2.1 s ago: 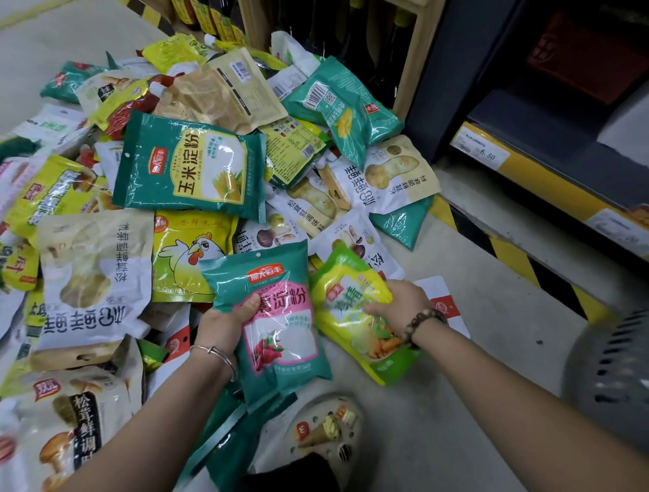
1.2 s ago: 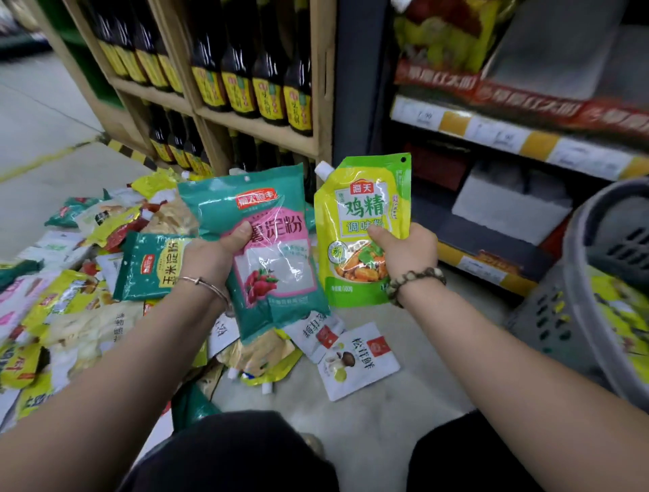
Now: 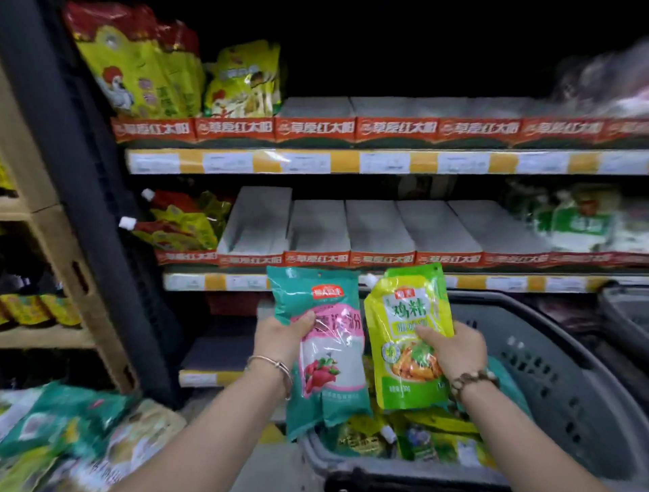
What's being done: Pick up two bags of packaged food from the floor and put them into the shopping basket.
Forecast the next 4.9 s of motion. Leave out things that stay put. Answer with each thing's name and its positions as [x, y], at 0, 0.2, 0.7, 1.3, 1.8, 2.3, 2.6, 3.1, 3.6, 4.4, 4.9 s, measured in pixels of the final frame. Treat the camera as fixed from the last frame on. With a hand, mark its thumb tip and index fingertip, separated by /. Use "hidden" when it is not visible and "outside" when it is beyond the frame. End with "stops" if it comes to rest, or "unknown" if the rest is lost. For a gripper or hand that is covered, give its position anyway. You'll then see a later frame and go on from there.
teal and pink sweet potato starch bag: [322, 348] [344, 365] [347, 370] [345, 365] [331, 335] [320, 355] [320, 355] [320, 355] [320, 355] [320, 355] hidden
yellow-green chicken bouillon spout pouch: [411, 337] [424, 361] [407, 366] [399, 369] [371, 369] [368, 361] [358, 357] [361, 359] [361, 361] [361, 361] hidden
left hand: [311, 316]/[311, 311] [332, 325]/[334, 332] [345, 341]/[336, 340] [366, 409]/[350, 356] [349, 362]/[347, 328] [386, 418]/[377, 351] [376, 414]/[367, 350] [385, 418]/[369, 352] [338, 367]/[332, 337] [106, 469]/[114, 423] outside
right hand: [415, 324]/[423, 336] [429, 345]/[442, 353] [424, 356]/[428, 346] [394, 365]/[408, 347] [368, 364]/[384, 343] [397, 371]/[397, 347] [388, 382]/[398, 347] [387, 381]/[398, 345] [374, 360]/[381, 332] [152, 448]/[160, 430] outside

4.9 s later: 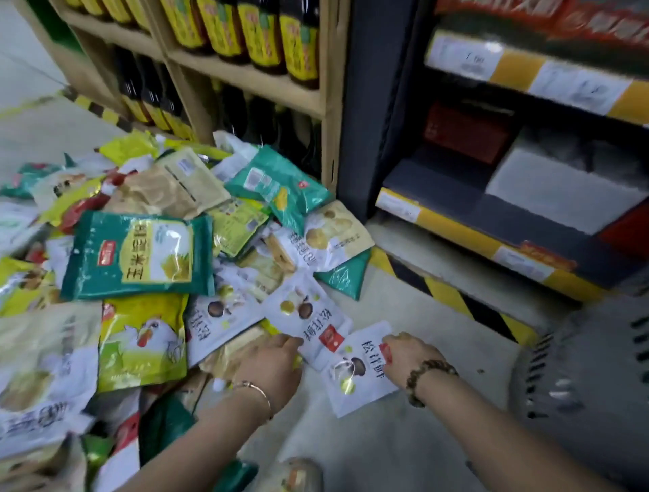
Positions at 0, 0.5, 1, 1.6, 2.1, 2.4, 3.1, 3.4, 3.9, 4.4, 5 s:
small white matsutake seasoning packet: [360, 367] [360, 367] [360, 370] [347, 389] [246, 395] [217, 399] [190, 396] [198, 390] [255, 356] [327, 254] outside
small white matsutake seasoning packet: [307, 317] [307, 317] [315, 317] [252, 367] [199, 409] [152, 395] [114, 407] [125, 404] [187, 334] [224, 168] outside
small white matsutake seasoning packet: [219, 317] [219, 317] [219, 317] [219, 317] [219, 317] [219, 317] [215, 315] [264, 340] [348, 313] outside hidden
left hand: [300, 360]/[302, 330] [307, 315]/[324, 285] [297, 296]/[302, 285] [241, 364]/[239, 355] [227, 392]/[223, 381] [197, 407]/[193, 398] [172, 407]/[163, 406] [181, 401]/[177, 394] [239, 365]/[237, 352] [309, 245]/[312, 222] outside
right hand: [383, 357]/[382, 340] [367, 368]/[395, 337] [371, 368]/[401, 336] [346, 366]/[339, 351] [245, 361]/[250, 345] [239, 316]/[240, 296] [239, 316]/[222, 304] [305, 330]/[288, 318] [379, 310]/[373, 307] [621, 278]/[619, 266] unknown

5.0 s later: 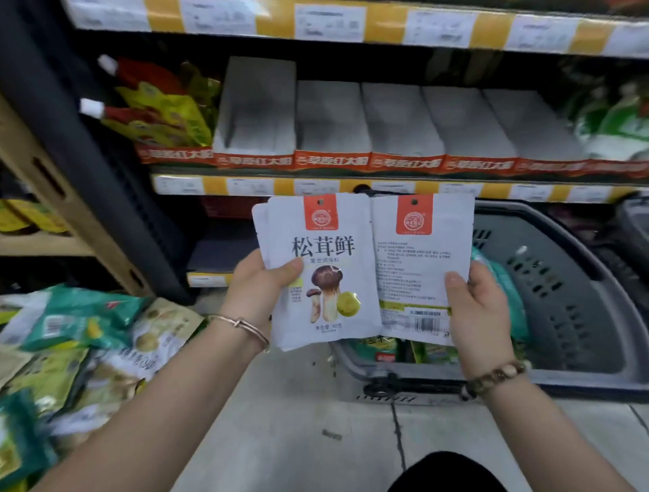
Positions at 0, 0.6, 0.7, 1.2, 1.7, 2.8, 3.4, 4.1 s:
small white matsutake seasoning packet: [322, 269] [390, 313] [395, 325] [397, 333] hidden hidden hidden hidden
small white matsutake seasoning packet: [422, 267] [506, 304] [515, 297] [523, 292] [409, 330] [409, 317] stops
left hand: [305, 264]/[309, 249] [390, 302]/[383, 288] [396, 314]/[386, 297] [385, 313]/[367, 305] [374, 279]/[375, 274] [386, 308]/[386, 273] [209, 311]/[209, 284] [93, 479]/[87, 453]
right hand: [451, 269]/[441, 262] [524, 290]/[517, 295] [528, 287]/[525, 295] [536, 283]/[535, 281] [396, 308]/[398, 300] [383, 319]/[396, 271] [244, 306]/[237, 264] [162, 424]/[158, 405]

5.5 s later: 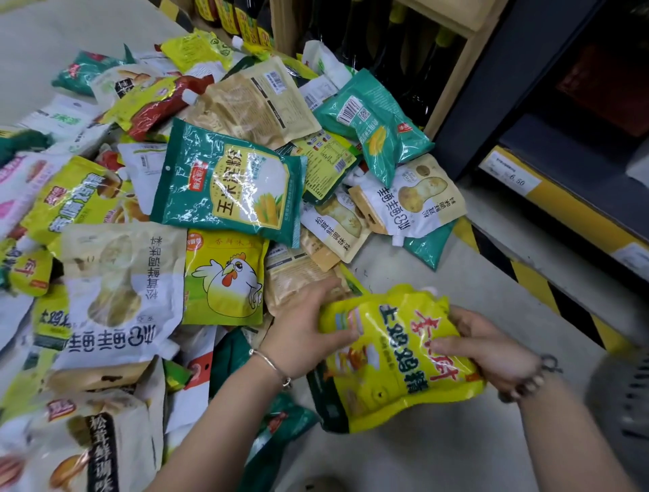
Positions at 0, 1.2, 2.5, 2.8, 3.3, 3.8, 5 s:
yellow chicken bouillon pouch with cartoon chef: [396, 355] [273, 364] hidden hidden outside outside outside
gold seasoning pouch with barcode: [296, 279] [316, 294] hidden hidden hidden outside hidden
left hand: [356, 332]/[342, 275] [269, 361]/[261, 348] unknown
right hand: [430, 352]/[409, 324] [302, 281]/[334, 277] unknown

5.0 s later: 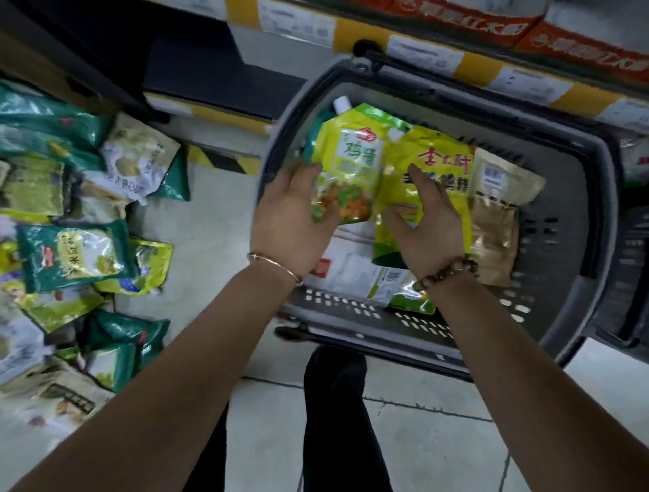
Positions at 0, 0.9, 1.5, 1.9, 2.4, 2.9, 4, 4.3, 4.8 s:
beige and white matsutake seasoning pouch: outside outside outside [8, 332] [35, 341] outside [216, 281] [327, 239] [404, 248]
teal corn starch bag: [76, 254] [76, 254] [76, 254] [85, 253] [86, 264] [61, 255] [362, 295] [471, 282] [489, 273]
left hand: [333, 203]/[318, 162] [10, 324]/outside [32, 320]/[10, 316] [24, 327]/outside [30, 336]/[18, 357] outside [199, 264]/[175, 281] [308, 231]/[289, 233] [383, 246]/[369, 245]
right hand: [384, 206]/[412, 162] [69, 281]/[71, 251] [84, 247]/[86, 225] [89, 244]/[103, 218] [94, 257]/[106, 254] [73, 252]/[81, 240] [382, 289]/[378, 295] [493, 281]/[494, 272] [506, 275]/[506, 269]

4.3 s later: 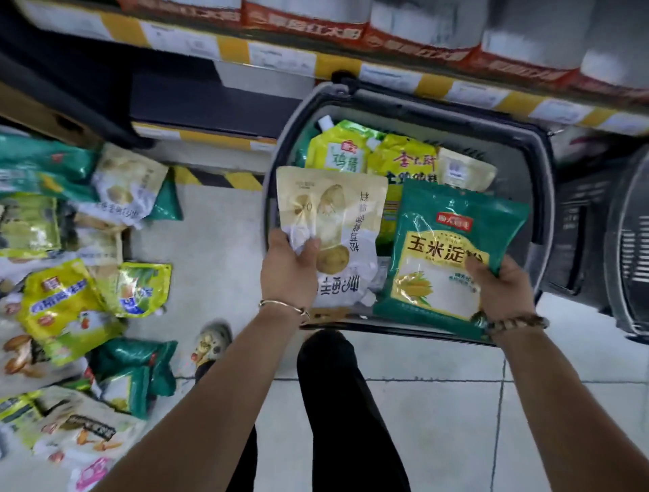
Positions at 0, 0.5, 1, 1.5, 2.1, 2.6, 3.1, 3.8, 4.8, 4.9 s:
beige and white matsutake seasoning pouch: [332, 238] [392, 239] [406, 240] [407, 242] [406, 243] [405, 240] [405, 240] hidden hidden hidden
teal corn starch bag: [449, 259] [462, 250] [458, 249] [453, 258] [455, 253] [459, 248] [459, 248] hidden hidden hidden
left hand: [315, 234]/[299, 237] [374, 239]/[362, 239] [390, 245]/[371, 237] [394, 252]/[413, 208] [404, 256]/[410, 212] [375, 258]/[373, 213] [163, 349]/[128, 317] [15, 481]/outside [112, 426]/[98, 434] [109, 430]/[94, 440]
right hand: [466, 256]/[466, 249] [477, 250]/[476, 245] [467, 254]/[488, 251] [432, 280]/[474, 224] [428, 270]/[463, 222] [422, 258]/[433, 221] [214, 310]/[203, 279] [36, 421]/[24, 399] [67, 411]/[68, 410] [64, 417]/[58, 427]

